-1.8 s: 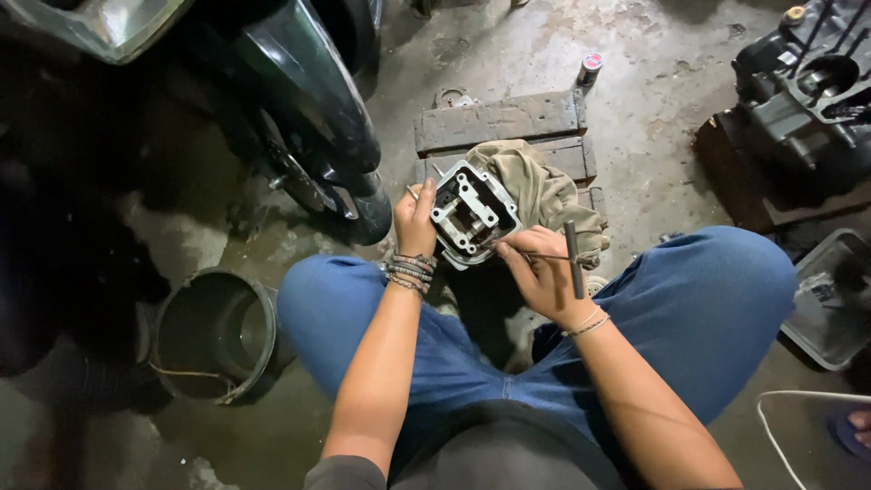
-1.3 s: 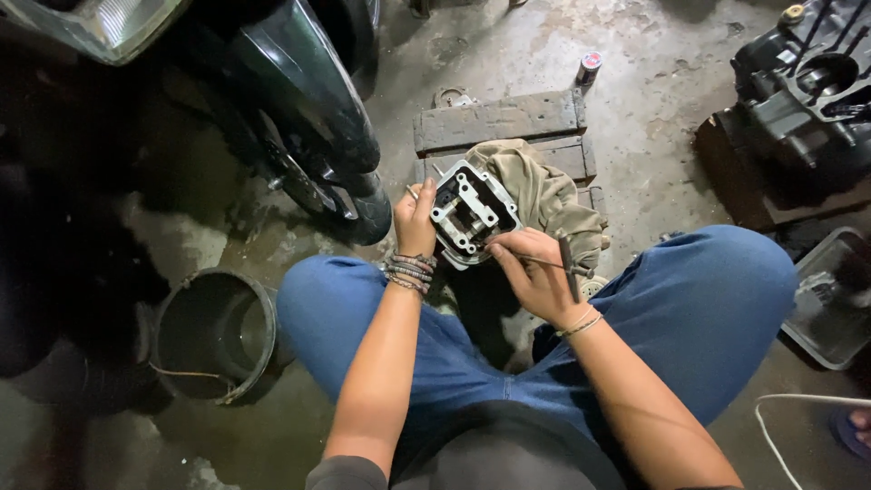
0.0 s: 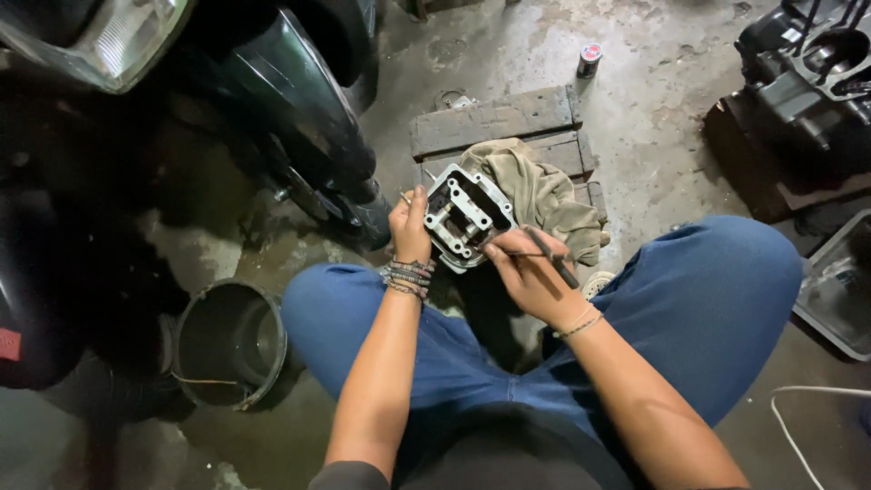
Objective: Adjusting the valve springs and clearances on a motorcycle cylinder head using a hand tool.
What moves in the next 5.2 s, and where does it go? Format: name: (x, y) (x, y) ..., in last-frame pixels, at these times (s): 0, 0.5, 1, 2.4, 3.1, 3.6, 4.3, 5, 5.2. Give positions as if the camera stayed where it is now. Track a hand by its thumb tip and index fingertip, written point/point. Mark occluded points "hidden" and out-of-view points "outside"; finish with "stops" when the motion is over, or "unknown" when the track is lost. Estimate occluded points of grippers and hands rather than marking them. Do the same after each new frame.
metal T-handle tool: (533, 255) (532, 284) (540, 280) (547, 275) (517, 283) (522, 291) (511, 230) (510, 243) (513, 241)
left hand: (418, 188)/(428, 207) (422, 192)/(433, 208) (422, 192)/(433, 210) (413, 193)/(438, 204) (403, 199)/(446, 194) (404, 202)/(444, 200) (406, 212)/(445, 201) (404, 205)/(448, 200) (405, 204)/(448, 201)
right hand: (490, 244)/(490, 248) (482, 255)/(477, 255) (487, 255)/(481, 259) (504, 247)/(478, 246) (478, 251)/(464, 244) (478, 263)/(467, 260) (462, 225)/(462, 222) (468, 232)/(461, 233) (466, 229)/(459, 232)

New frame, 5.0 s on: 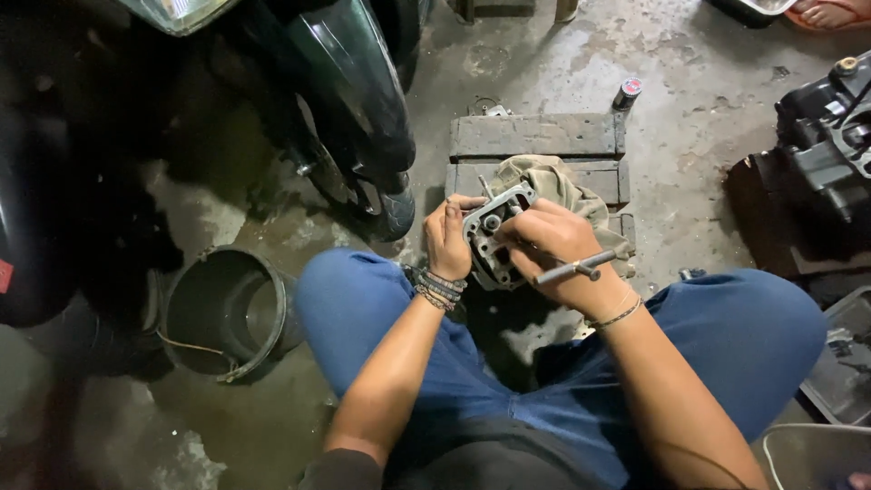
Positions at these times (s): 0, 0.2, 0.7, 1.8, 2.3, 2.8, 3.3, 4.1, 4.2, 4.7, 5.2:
metal T-handle tool: (554, 259) (558, 257) (563, 261) (559, 242) (554, 244) (557, 238) (558, 240) (557, 235) (563, 230) stops
right hand: (512, 240)/(505, 239) (510, 237)/(504, 239) (512, 236)/(506, 236) (512, 226)/(507, 222) (508, 217)/(501, 214) (512, 214)/(506, 209) (505, 224)/(498, 217) (511, 215)/(501, 212) (517, 214)/(507, 209) (521, 213)/(505, 207) (516, 219)/(502, 210)

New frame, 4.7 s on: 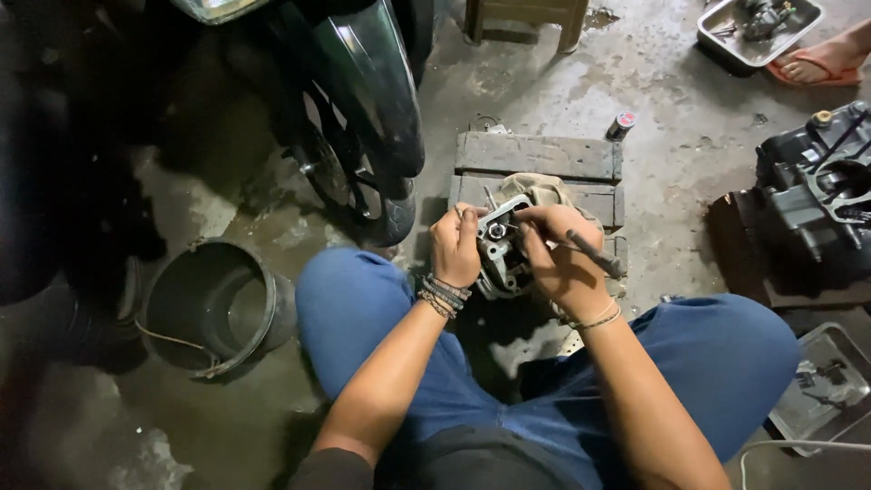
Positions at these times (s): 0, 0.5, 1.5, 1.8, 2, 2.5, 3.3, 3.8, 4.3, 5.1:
left hand: (467, 210)/(488, 216) (467, 211)/(489, 214) (470, 206)/(487, 220) (470, 205)/(480, 228) (469, 204)/(479, 233) (470, 204)/(478, 232) (471, 204)/(477, 235) (473, 205)/(476, 237) (476, 206)/(476, 233) (471, 203)/(480, 230)

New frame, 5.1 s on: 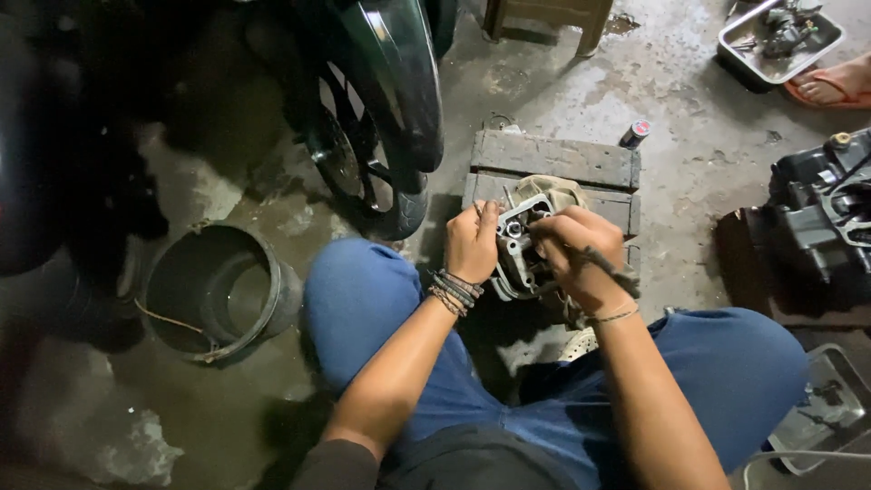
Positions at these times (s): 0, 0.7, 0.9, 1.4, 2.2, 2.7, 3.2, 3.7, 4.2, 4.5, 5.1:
metal T-handle tool: (587, 260) (590, 262) (591, 251) (595, 258) (591, 260) (593, 257) (592, 257) (590, 262) (587, 266) (571, 277) (565, 274)
right hand: (545, 224)/(533, 230) (549, 221)/(533, 206) (555, 220)/(532, 210) (556, 215)/(535, 207) (549, 216)/(532, 211) (546, 221)/(528, 216) (548, 220)/(535, 224) (546, 220)/(530, 215) (541, 221)/(527, 211) (535, 235)/(530, 230) (541, 235)/(526, 236)

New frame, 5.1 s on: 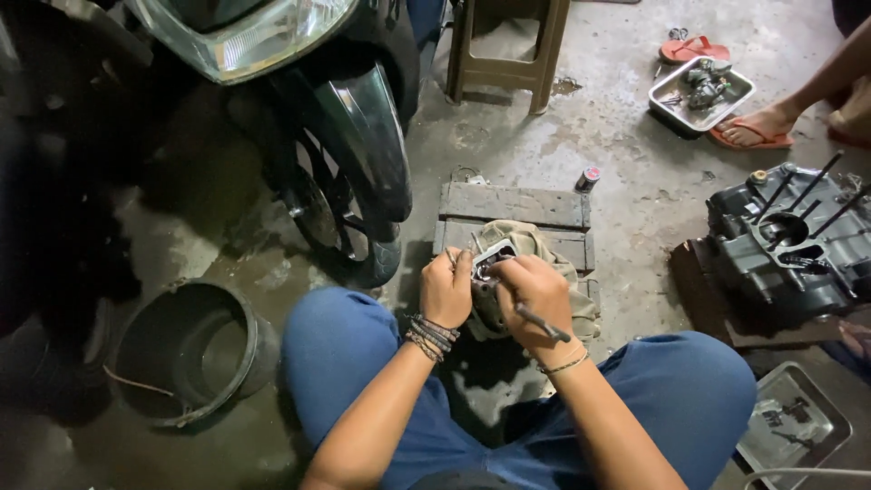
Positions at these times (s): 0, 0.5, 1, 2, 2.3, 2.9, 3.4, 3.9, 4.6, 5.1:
metal T-handle tool: (528, 309) (552, 293) (551, 303) (550, 300) (554, 298) (556, 298) (556, 296) (560, 281) (581, 266) (576, 271)
left hand: (467, 251)/(465, 276) (459, 247)/(461, 272) (460, 249)/(475, 261) (464, 248)/(468, 269) (462, 248)/(464, 270) (462, 247)/(463, 273) (461, 248)/(463, 271) (468, 252)/(468, 273) (476, 253)/(475, 269) (474, 254)/(475, 270)
right hand: (503, 274)/(490, 276) (524, 265)/(503, 272) (519, 277)/(502, 281) (525, 268)/(515, 283) (527, 268)/(514, 285) (530, 266)/(514, 279) (526, 266)/(510, 275) (531, 242)/(509, 238) (557, 222)/(534, 222) (545, 228)/(524, 236)

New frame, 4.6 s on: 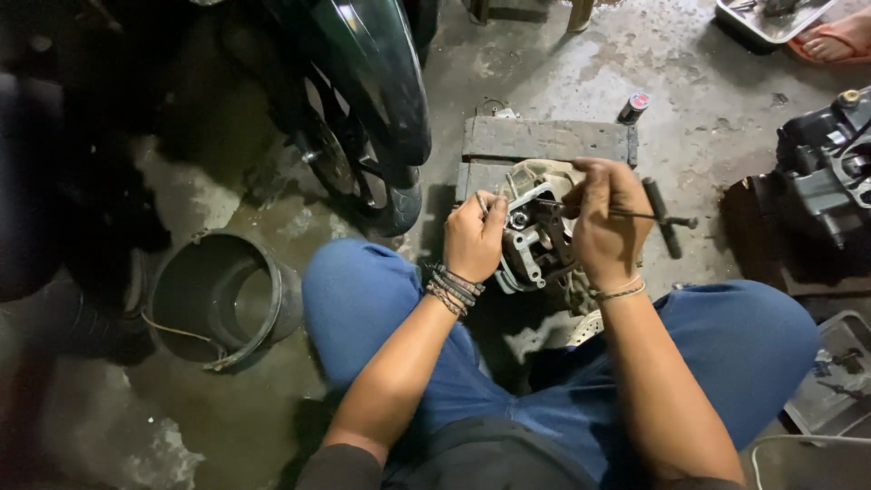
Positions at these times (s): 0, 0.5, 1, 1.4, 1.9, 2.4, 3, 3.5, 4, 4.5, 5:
metal T-handle tool: (625, 214) (618, 220) (576, 259) (581, 256) (585, 248) (598, 240) (577, 245) (575, 239) (578, 237) (587, 248) (570, 277)
right hand: (599, 161)/(571, 162) (584, 169)/(558, 178) (541, 201)/(528, 203) (545, 200)/(525, 205) (555, 195)/(533, 198) (565, 191)/(543, 193) (526, 206)/(532, 221) (524, 199)/(531, 219) (522, 206)/(534, 227) (537, 204)/(540, 231) (522, 221)/(537, 247)

